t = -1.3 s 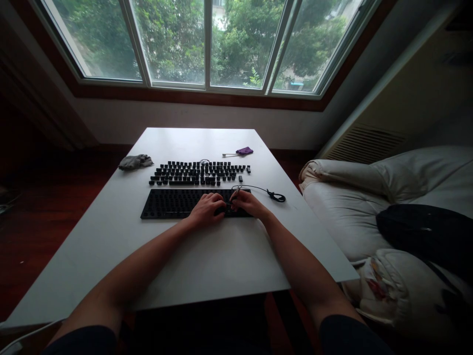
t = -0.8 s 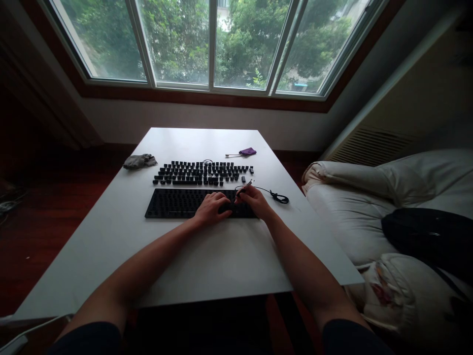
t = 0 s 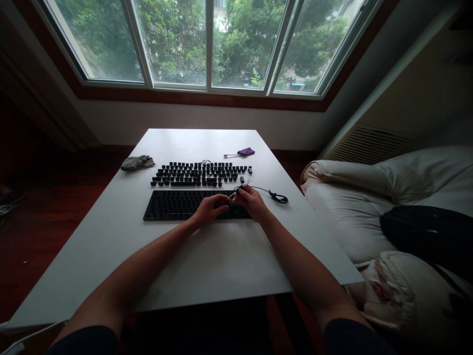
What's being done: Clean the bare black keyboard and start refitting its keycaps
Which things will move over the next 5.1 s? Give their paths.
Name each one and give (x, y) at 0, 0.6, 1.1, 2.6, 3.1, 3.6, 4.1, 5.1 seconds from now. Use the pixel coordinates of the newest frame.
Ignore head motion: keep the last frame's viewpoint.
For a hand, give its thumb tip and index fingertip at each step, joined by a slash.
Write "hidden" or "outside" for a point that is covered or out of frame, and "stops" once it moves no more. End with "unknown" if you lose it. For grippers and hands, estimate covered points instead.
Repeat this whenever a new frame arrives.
wire keycap puller: (242, 188) (251, 185) (252, 185) (242, 188) (242, 189) (241, 203) (242, 204) (251, 185)
black keycap: (230, 201) (223, 197) (226, 181) hidden (226, 183) stops
left hand: (229, 208)/(230, 201) (222, 199)/(224, 195) (226, 184)/(227, 182) (230, 193)/(230, 193) (232, 217)/(234, 211) (233, 218)/(234, 211) (234, 218)/(233, 211) (236, 215)/(235, 207)
right hand: (239, 190)/(240, 191) (251, 183)/(253, 186) (252, 183)/(254, 185) (241, 191)/(241, 194) (240, 194)/(240, 196) (240, 210)/(238, 208) (243, 210)/(239, 210) (248, 193)/(248, 189)

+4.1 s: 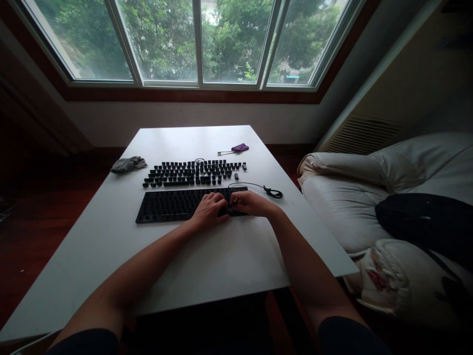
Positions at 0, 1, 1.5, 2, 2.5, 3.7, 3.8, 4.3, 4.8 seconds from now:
wire keycap puller: (234, 202) (242, 182) (236, 185) (233, 185) (232, 185) (236, 186) (240, 184) (249, 180) (248, 180)
black keycap: hidden (232, 195) (227, 197) (224, 198) (223, 197) (224, 198) (219, 194) (221, 181) (224, 180)
left hand: (228, 216)/(227, 209) (230, 213)/(228, 205) (226, 204)/(227, 198) (225, 202)/(224, 198) (223, 200)/(222, 197) (222, 201)/(224, 197) (219, 197)/(220, 193) (221, 183)/(224, 179) (225, 182)/(226, 180)
right hand: (236, 208)/(232, 208) (240, 190)/(240, 186) (231, 192)/(234, 189) (229, 191)/(233, 188) (228, 188)/(232, 188) (231, 189)/(236, 189) (236, 186)/(240, 187) (245, 182)/(248, 184) (245, 180)/(248, 183)

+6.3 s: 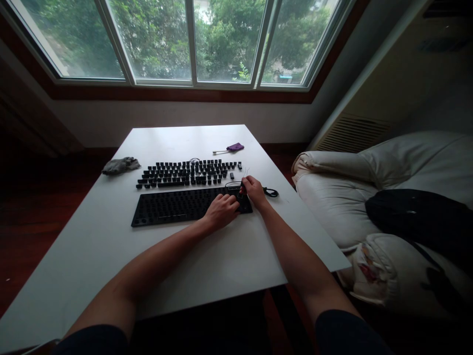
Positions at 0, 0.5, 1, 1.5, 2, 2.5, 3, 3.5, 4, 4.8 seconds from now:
wide black keycap: hidden hidden hidden hidden (233, 196) (227, 179) stops
left hand: (238, 212)/(236, 209) (238, 213)/(237, 209) (238, 215)/(236, 213) (237, 215)/(236, 212) (232, 198)/(231, 195) (228, 182)/(228, 179) (227, 181)/(225, 178) (228, 180)/(226, 178) (247, 214)/(245, 211) (248, 212)/(247, 213)

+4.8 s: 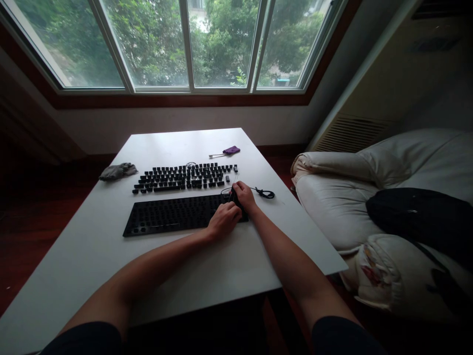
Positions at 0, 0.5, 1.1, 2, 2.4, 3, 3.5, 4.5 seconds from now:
left hand: (241, 215)/(240, 216) (240, 220)/(239, 218) (240, 219)/(241, 216) (239, 219)/(240, 216) (239, 219)/(240, 215) (232, 216)/(229, 209) stops
right hand: (233, 183)/(235, 190) (233, 183)/(235, 190) (232, 183)/(234, 190) (232, 183)/(235, 190) (231, 183)/(234, 190) (232, 196)/(233, 198) (231, 196)/(233, 198) unknown

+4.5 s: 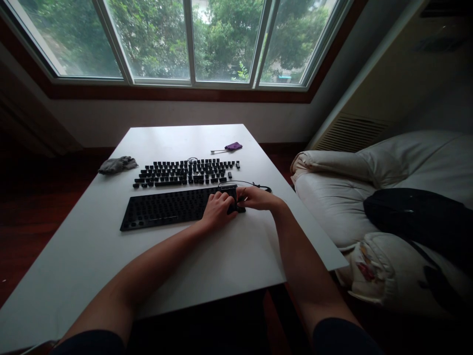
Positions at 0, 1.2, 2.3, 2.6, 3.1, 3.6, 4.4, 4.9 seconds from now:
wire keycap puller: hidden (246, 194) (247, 181) (245, 180) (238, 180) (238, 178) (239, 178) (245, 175)
black keycap: hidden hidden (237, 196) (233, 193) (229, 193) stops
left hand: (236, 212)/(233, 206) (237, 212)/(232, 206) (235, 201)/(235, 197) (231, 197)/(232, 193) (230, 196)/(231, 192) (227, 190)/(231, 188) (228, 192)/(229, 188) (227, 195)/(232, 185)

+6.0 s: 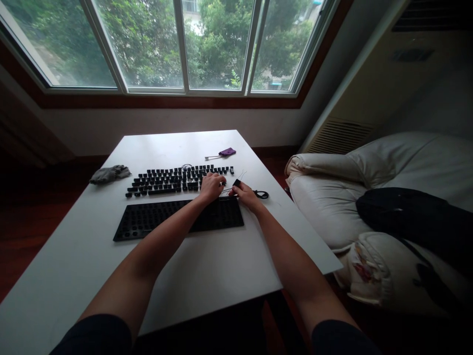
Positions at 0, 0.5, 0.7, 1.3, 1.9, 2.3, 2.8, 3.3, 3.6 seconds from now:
left hand: (223, 186)/(225, 183) (223, 187)/(225, 184) (223, 187)/(224, 184) (223, 187)/(224, 185) (222, 188)/(223, 184) (221, 188)/(221, 185) (219, 188)/(220, 185) (211, 188)/(213, 183) (207, 188)/(209, 184)

